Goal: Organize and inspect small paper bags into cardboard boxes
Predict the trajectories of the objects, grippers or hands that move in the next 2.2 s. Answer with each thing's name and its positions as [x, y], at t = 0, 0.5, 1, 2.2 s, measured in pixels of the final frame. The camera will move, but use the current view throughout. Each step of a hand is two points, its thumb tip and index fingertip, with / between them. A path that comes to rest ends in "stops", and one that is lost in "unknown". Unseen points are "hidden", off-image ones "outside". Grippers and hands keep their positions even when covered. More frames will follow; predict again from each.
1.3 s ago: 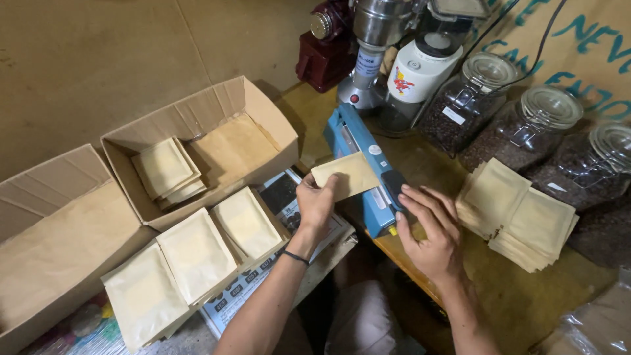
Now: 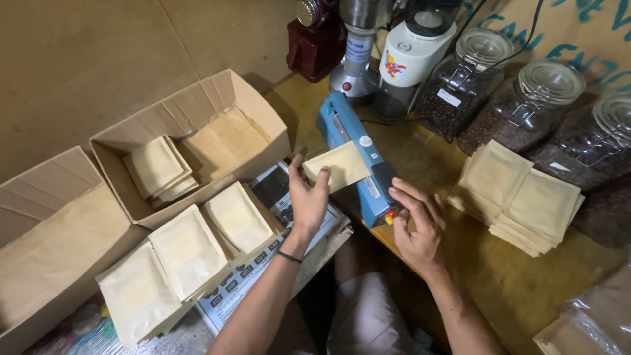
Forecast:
left hand: [327, 167]/[299, 155] [322, 167]/[308, 148] [337, 173]/[327, 155] [339, 173]/[332, 158]

